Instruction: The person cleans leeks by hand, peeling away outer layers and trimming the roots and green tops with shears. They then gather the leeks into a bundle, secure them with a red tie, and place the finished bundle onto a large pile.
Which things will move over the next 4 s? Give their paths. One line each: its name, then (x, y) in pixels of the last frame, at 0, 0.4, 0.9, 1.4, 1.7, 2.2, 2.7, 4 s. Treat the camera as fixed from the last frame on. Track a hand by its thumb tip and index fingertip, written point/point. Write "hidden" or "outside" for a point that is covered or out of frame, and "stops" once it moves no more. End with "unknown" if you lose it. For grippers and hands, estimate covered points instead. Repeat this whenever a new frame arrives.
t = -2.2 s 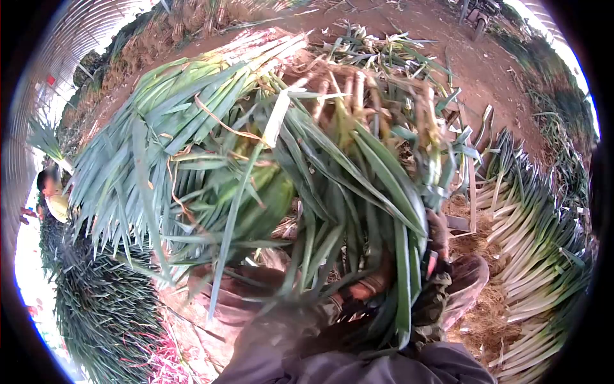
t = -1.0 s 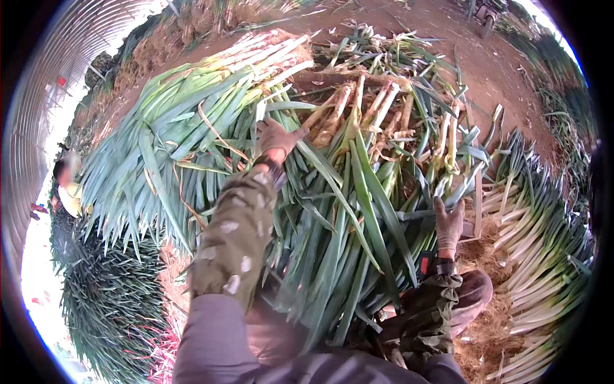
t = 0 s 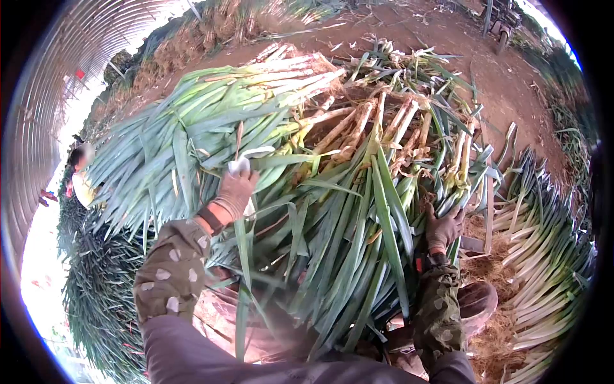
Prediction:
bunch of loose unpeeled leeks: (369, 202) (369, 202) (369, 202) (369, 202) (369, 202) (382, 208) (367, 222) (357, 214)
leek bundle tied with a green leaf: (197, 130) (200, 121) (225, 145) (251, 168) (261, 166) (259, 174) stops
left hand: (245, 190)/(252, 169) (207, 119)/(179, 99) (241, 173)/(223, 151) (274, 205)/(269, 191) (290, 213)/(280, 200) (386, 240)/(395, 216) (335, 221)/(353, 207) (351, 298)/(356, 290)
right hand: (430, 207)/(462, 205) (430, 206)/(461, 202) (430, 206)/(461, 204) (429, 206)/(463, 201) (431, 211)/(459, 206) (431, 220)/(446, 208) (406, 226)/(432, 211) (456, 347)/(483, 317)

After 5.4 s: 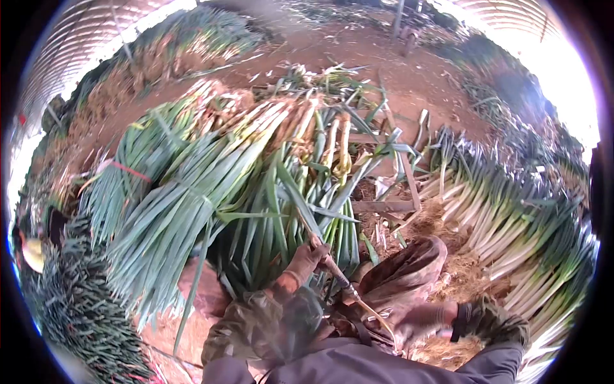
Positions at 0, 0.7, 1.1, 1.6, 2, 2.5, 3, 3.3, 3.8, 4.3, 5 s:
hand tool with a thin metal nozzle: (331, 264) (387, 224) (368, 218) (359, 226) (356, 214) (356, 171) (364, 155) (383, 191) (404, 203) (360, 222) (368, 204)
single leek: (344, 168) (344, 168) (347, 191) (347, 186) (347, 181) (346, 176) (355, 176) (373, 187) (398, 205) (396, 195) (396, 195)
single leek: hidden hidden hidden hidden hidden hidden hidden (329, 165) (329, 165) (345, 187) (357, 189)
left hand: (328, 246)/(324, 252) (359, 214)/(343, 209) (358, 221)/(355, 218) (342, 200)/(343, 198) (343, 195)/(342, 193) (349, 196)/(338, 190) (357, 197)/(343, 190) (375, 207)/(362, 200) (391, 228)/(388, 226) (341, 197)/(330, 189) (343, 191)/(337, 196)
right hand: (399, 344)/(395, 332) (381, 244)/(392, 222) (368, 242)/(374, 224) (363, 245)/(368, 233) (361, 229)/(365, 220) (353, 177)/(361, 176) (362, 167)/(365, 167) (386, 210)/(387, 199) (401, 225)/(403, 208) (361, 242)/(371, 224) (369, 219)/(376, 212)

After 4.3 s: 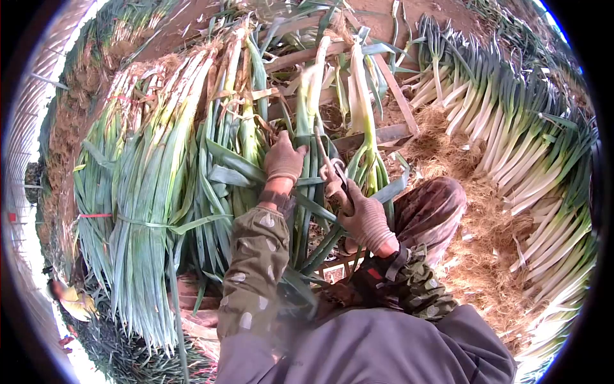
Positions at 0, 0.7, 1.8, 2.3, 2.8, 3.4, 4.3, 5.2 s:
hand tool with a thin metal nozzle: (335, 180) (341, 151) (380, 181) (381, 143) (332, 169) (321, 180) (336, 211) (310, 122)
single leek: (305, 132) (323, 131) (342, 139) (349, 146) (360, 142) stops
single leek: hidden hidden hidden (248, 141) (248, 141) (252, 131) (296, 152) (292, 151)
left hand: (303, 148)/(287, 140) (305, 138)/(300, 144) (329, 154)/(323, 151) (337, 155)/(330, 154) (285, 153)/(276, 140) (256, 141)/(240, 135) (311, 168)/(298, 170) (310, 169)/(286, 166)
right hand: (342, 209)/(351, 180) (347, 173)/(355, 160) (380, 209)/(383, 201) (376, 171)/(378, 158) (346, 205)/(339, 178) (332, 217)/(326, 188) (353, 240)/(353, 209) (311, 128)/(325, 132)

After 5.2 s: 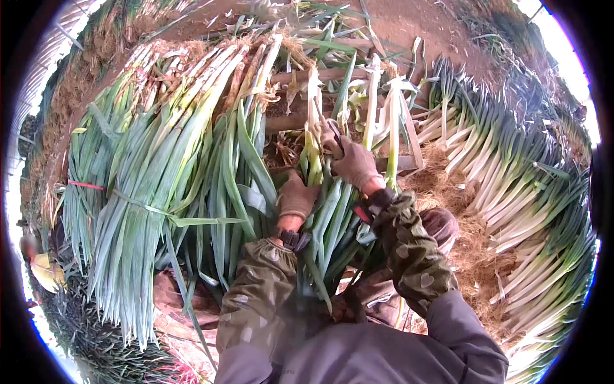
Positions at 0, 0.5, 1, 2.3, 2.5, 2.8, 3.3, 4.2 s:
hand tool with a thin metal nozzle: (332, 139) (354, 161) (375, 148) (339, 224) (336, 209) (337, 190) (336, 148) (352, 178)
single leek: (314, 163) (322, 162) (354, 182) (350, 187) stops
single leek: hidden hidden hidden (311, 160) (311, 153) (313, 149) (313, 146) (319, 148)
left hand: (322, 183)/(297, 177) (329, 171)/(308, 160) (356, 208)/(348, 192) (313, 180)/(306, 170) (312, 175)/(305, 166) (307, 166)/(304, 164) (303, 163)/(301, 161) (314, 163)/(306, 157)
right hand: (333, 144)/(343, 151) (361, 195)/(363, 178) (369, 171)/(371, 160) (342, 255)/(352, 229) (337, 234)/(349, 216) (338, 212)/(349, 198) (334, 169)/(347, 159) (350, 205)/(356, 182)

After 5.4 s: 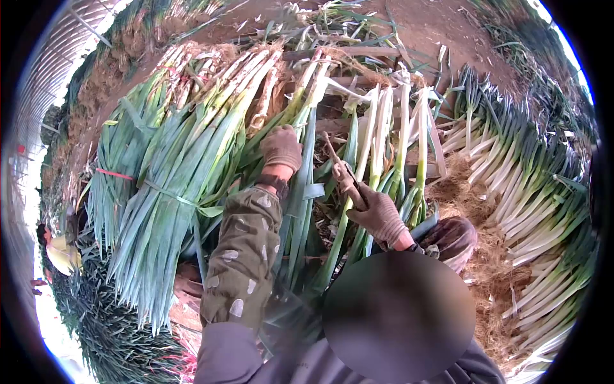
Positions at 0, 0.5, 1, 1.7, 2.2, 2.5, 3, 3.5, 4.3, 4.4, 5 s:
hand tool with a thin metal nozzle: (344, 179) (347, 210) (345, 196) (345, 125) (361, 167) (384, 201) (352, 167) (342, 181) (340, 218) (340, 215) (344, 170)
single leek: (296, 130) (319, 167) (320, 164) (323, 161) (323, 159) (332, 172) (357, 179) (357, 189) (357, 189) (357, 189) hidden
single leek: (288, 113) (288, 113) (288, 113) (288, 113) (288, 113) (288, 113) (288, 113) (290, 124) (314, 165) stops
left hand: (297, 143)/(286, 130) (320, 180)/(308, 176) (315, 175)/(302, 174) (315, 175)/(303, 175) (321, 178)/(309, 179) (336, 189)/(325, 186) (357, 223)/(346, 213) (296, 150)/(274, 139) (313, 181)/(301, 178) stops
right hand: (350, 212)/(355, 190) (353, 242)/(356, 214) (349, 221)/(356, 204) (344, 140)/(354, 134) (364, 187)/(367, 178) (388, 232)/(388, 202) (356, 200)/(360, 176) (346, 213)/(349, 189) (342, 244)/(353, 225) (342, 240)/(353, 223) (343, 194)/(358, 184)

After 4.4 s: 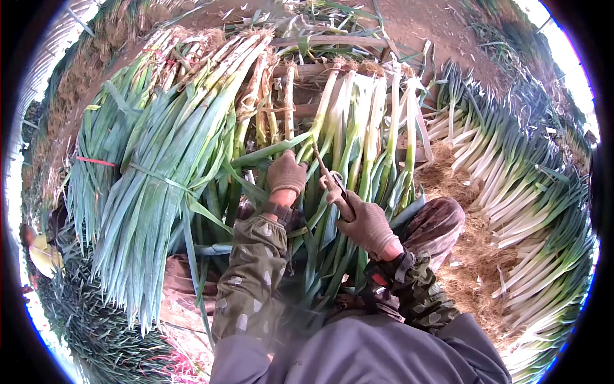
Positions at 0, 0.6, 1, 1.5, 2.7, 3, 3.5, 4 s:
hand tool with a thin metal nozzle: (337, 194) (337, 150) (343, 119) (348, 99) (343, 176) (326, 202) (347, 203) (345, 185)
single leek: (307, 146) (307, 150) (308, 150) (310, 147) (331, 152) (335, 173) (335, 173) hidden
single leek: (289, 134) (289, 134) (289, 134) (289, 134) (289, 134) (290, 158) (313, 172) (304, 148)
left hand: (304, 162)/(292, 159) (305, 163)/(294, 161) (306, 162)/(295, 163) (308, 165)/(297, 161) (362, 207)/(357, 198) (297, 195)/(290, 185) (315, 195)/(307, 188) (306, 153)/(300, 147)
right hand: (339, 219)/(349, 202) (337, 174)/(351, 164) (340, 120)/(352, 133) (348, 115)/(356, 114) (352, 208)/(354, 177) (344, 230)/(344, 209) (355, 235)/(355, 206) (350, 216)/(353, 190)

